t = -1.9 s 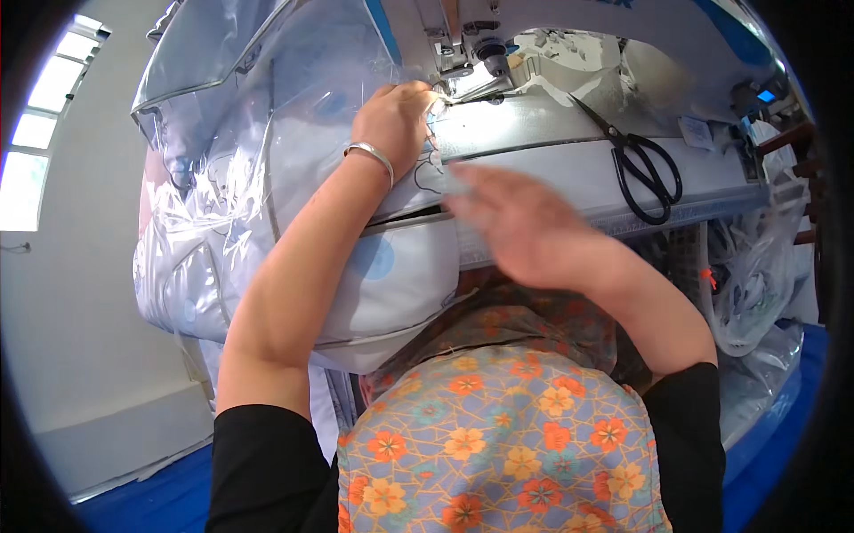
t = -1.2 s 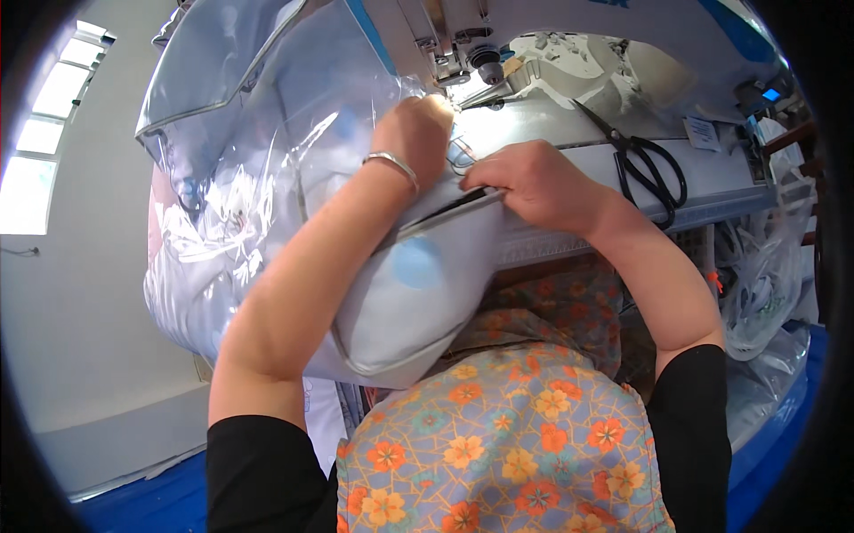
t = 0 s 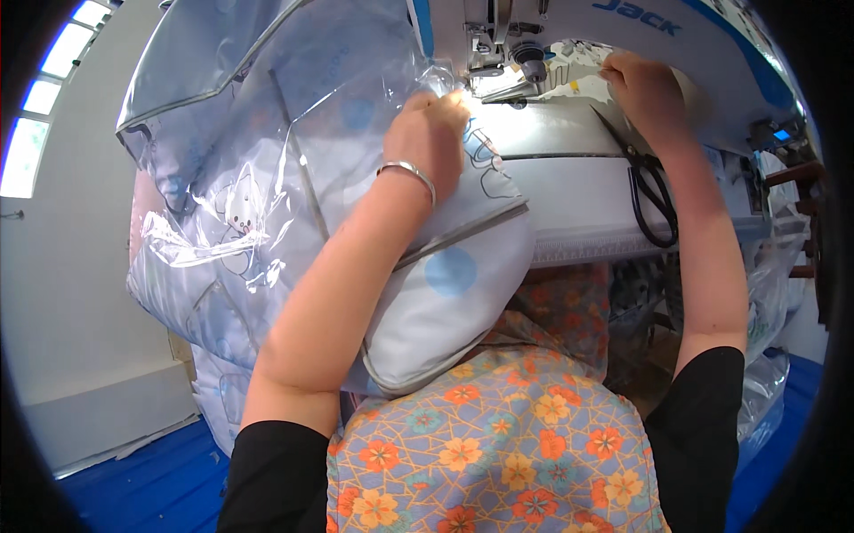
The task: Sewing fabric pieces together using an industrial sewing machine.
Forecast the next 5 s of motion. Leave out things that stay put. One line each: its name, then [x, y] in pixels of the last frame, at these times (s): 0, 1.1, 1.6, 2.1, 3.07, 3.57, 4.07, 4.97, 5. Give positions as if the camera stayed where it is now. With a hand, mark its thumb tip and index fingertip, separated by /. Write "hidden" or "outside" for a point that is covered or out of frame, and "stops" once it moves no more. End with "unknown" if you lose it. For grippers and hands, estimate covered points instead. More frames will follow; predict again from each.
left hand: [449, 127]/[464, 119] [454, 137]/[466, 130] [456, 137]/[466, 128] [455, 139]/[465, 134] [458, 141]/[466, 136] [462, 141]/[468, 137] [461, 136]/[470, 131] stops
right hand: [604, 70]/[610, 65] [609, 76]/[606, 47] [577, 92]/[575, 75] [550, 73]/[548, 45] [578, 121]/[570, 115] outside unknown

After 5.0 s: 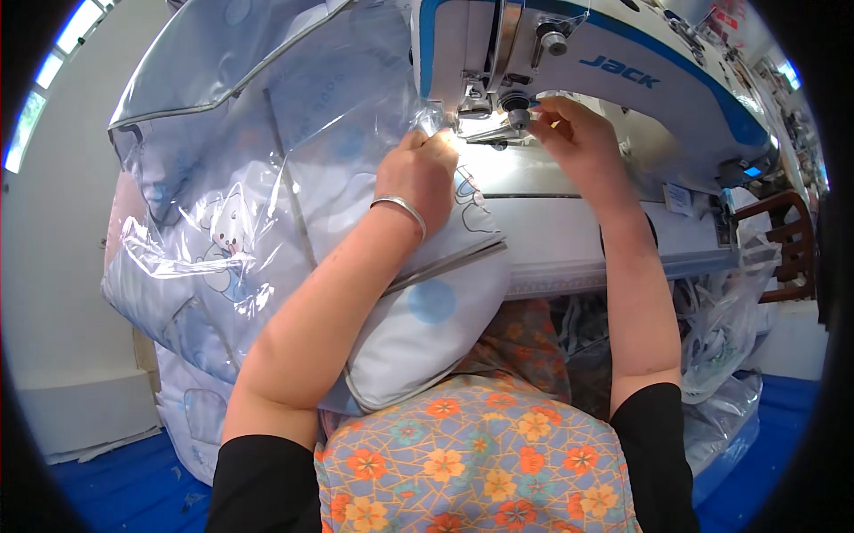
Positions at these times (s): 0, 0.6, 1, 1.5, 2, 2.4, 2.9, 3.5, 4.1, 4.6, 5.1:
pale blue printed fabric cover with clear plastic panel: [294, 203] [293, 205] [292, 204] [304, 202] [300, 194] [303, 204] [308, 204] [311, 194] [317, 186] stops
left hand: [440, 171]/[447, 167] [441, 172]/[448, 167] [441, 176]/[447, 171] [345, 145]/[353, 127] [236, 141]/[247, 94] [429, 158]/[443, 150] [440, 157]/[453, 152] [437, 164]/[447, 153] [425, 143]/[438, 129] [424, 151]/[430, 140] [445, 172]/[447, 162]
right hand: [534, 129]/[534, 112] [530, 117]/[530, 99] [526, 122]/[529, 110] [485, 194]/[486, 189] [445, 220]/[436, 191] [465, 250]/[456, 226] [478, 240]/[456, 221] [479, 235]/[458, 215] [472, 224]/[452, 205] [472, 222]/[451, 200] [476, 219]/[455, 197]

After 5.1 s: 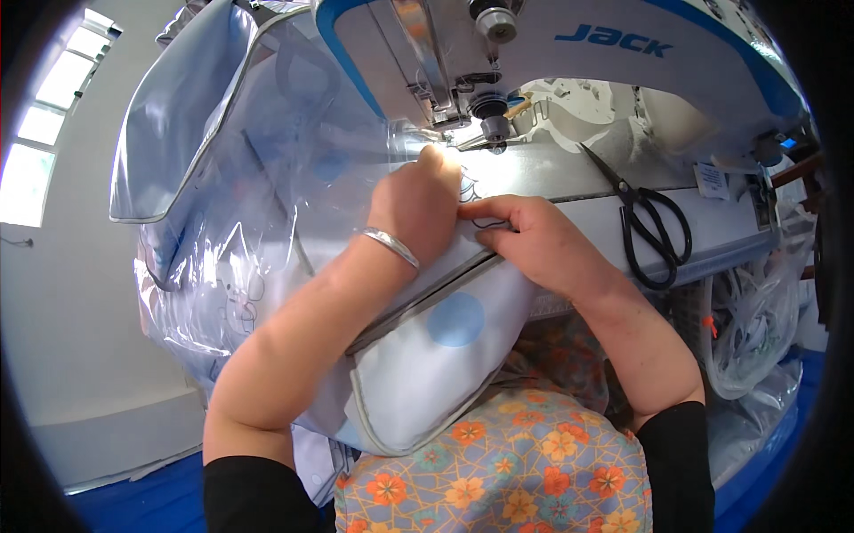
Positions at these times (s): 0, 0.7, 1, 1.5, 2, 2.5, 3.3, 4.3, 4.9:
pale blue printed fabric cover with clear plastic panel: [304, 227] [305, 224] [304, 221] [303, 219] [305, 236] [304, 234] [280, 242] [276, 236] [284, 229]
left hand: [444, 187]/[445, 175] [438, 182]/[442, 173] [436, 183]/[438, 184] [436, 192]/[437, 183] [445, 199]/[444, 188] [455, 200]/[461, 182] [295, 349]/[288, 333] [312, 224]/[288, 202] [315, 161]/[303, 140]
right hand: [481, 238]/[457, 215] [478, 221]/[461, 199] [467, 221]/[454, 200] [462, 204]/[450, 188] [460, 226]/[452, 195] [463, 226]/[449, 198] [484, 214]/[475, 183] [412, 357]/[400, 334] [432, 362]/[452, 360]

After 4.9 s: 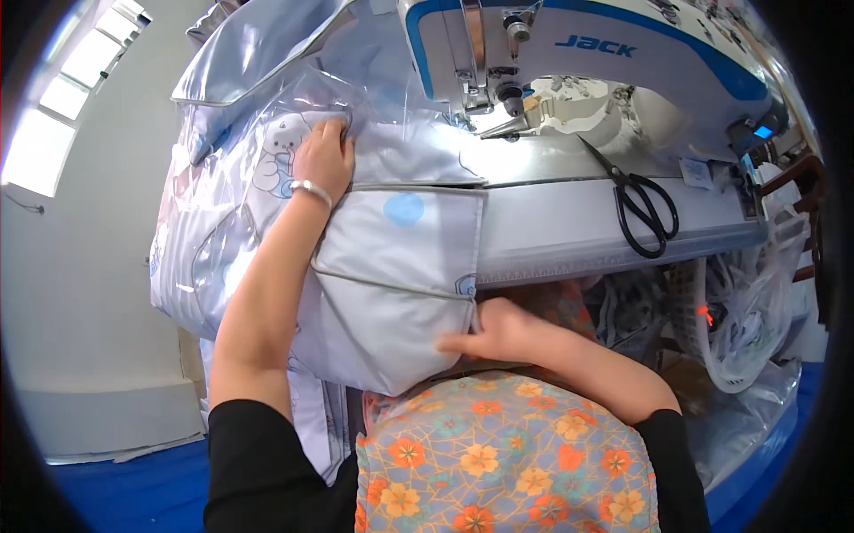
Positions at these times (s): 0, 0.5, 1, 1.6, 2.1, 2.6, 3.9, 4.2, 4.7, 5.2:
pale blue printed fabric cover with clear plastic panel: [320, 193] [314, 192] [303, 195] [307, 212] [317, 203] [324, 208] [328, 205] [316, 213] stops
white fabric ribbon strip: hidden hidden hidden hidden hidden hidden hidden [726, 292] [747, 291] [627, 273]
left hand: [351, 143]/[343, 124] [281, 141]/[283, 122] [400, 412]/[393, 404] [463, 218]/[457, 206] [475, 220]/[473, 209] [464, 198]/[464, 192] [469, 211]/[466, 199] [463, 217]/[460, 211] [564, 312]/[588, 292] [577, 243]/[576, 243]
right hand: [446, 326]/[464, 330] [411, 253]/[405, 203] [426, 259]/[419, 223] [479, 317]/[459, 298] [498, 281]/[470, 266] [474, 273]/[462, 260] [550, 269]/[533, 251] [729, 315]/[735, 312] [740, 297]/[735, 305] [659, 290]/[654, 293]

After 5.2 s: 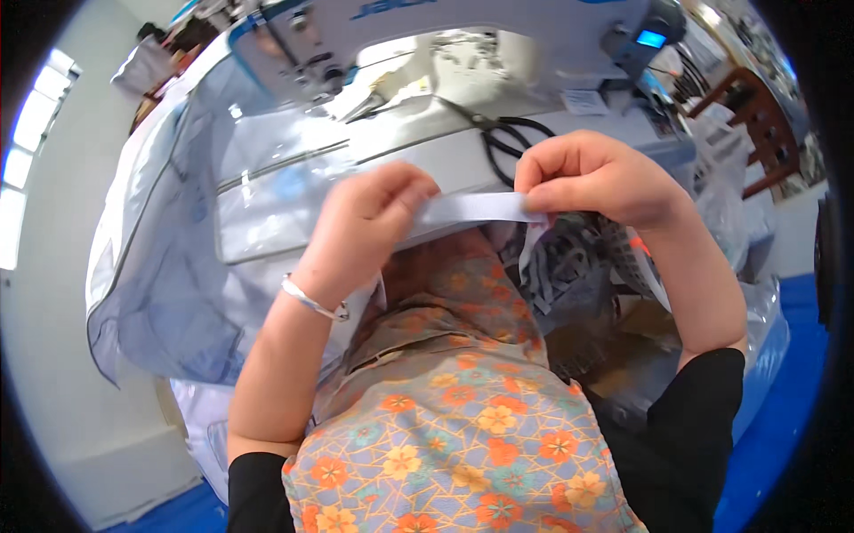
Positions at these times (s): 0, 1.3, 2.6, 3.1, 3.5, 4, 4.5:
white fabric ribbon strip: [487, 207] [310, 193] [339, 218] [335, 235] [352, 266] [361, 249] [351, 247]
left hand: [427, 191]/[433, 193] [304, 177]/[305, 174] [332, 153]/[330, 143] [325, 304]/[359, 285] [339, 179]/[345, 161] [339, 167]/[345, 155] [330, 170]/[336, 144]
right hand: [523, 213]/[522, 218] [324, 268]/[294, 261] [356, 189]/[350, 178] [360, 187]/[349, 176] [399, 262]/[365, 236] [378, 215]/[351, 204] [359, 137]/[354, 132]

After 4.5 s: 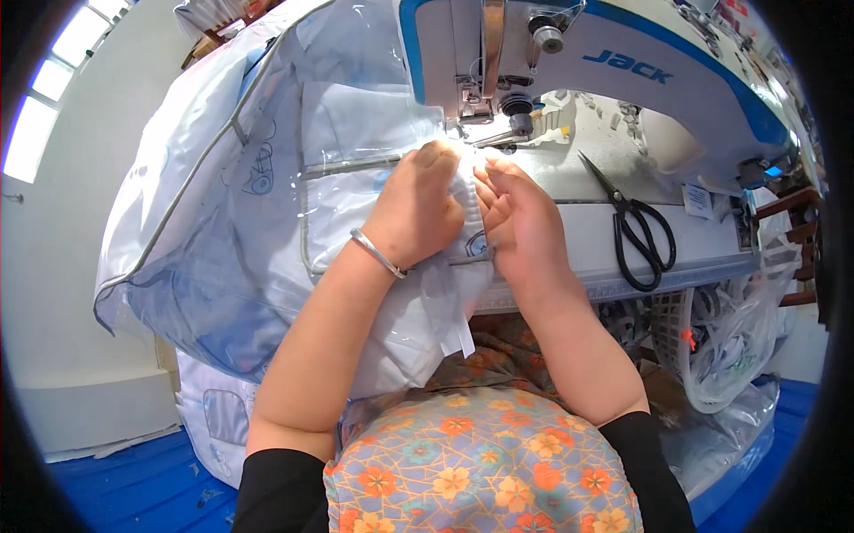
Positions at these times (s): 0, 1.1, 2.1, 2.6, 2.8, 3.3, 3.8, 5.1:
white fabric ribbon strip: [447, 290] [451, 289] [451, 287] [458, 283] [457, 282] [459, 283] [446, 265] [423, 194]
left hand: [443, 195]/[457, 167] [456, 194]/[457, 174] [456, 188]/[456, 171] [462, 189]/[461, 174] [459, 193]/[459, 176] [458, 205]/[457, 187] [451, 231]/[450, 222] [409, 296]/[406, 273]
right hand: [492, 171]/[477, 157] [506, 224]/[494, 206] [498, 158]/[489, 145] [492, 217]/[486, 198] [501, 230]/[492, 210] [525, 126]/[528, 117] [496, 305]/[473, 273] [469, 275]/[462, 245]

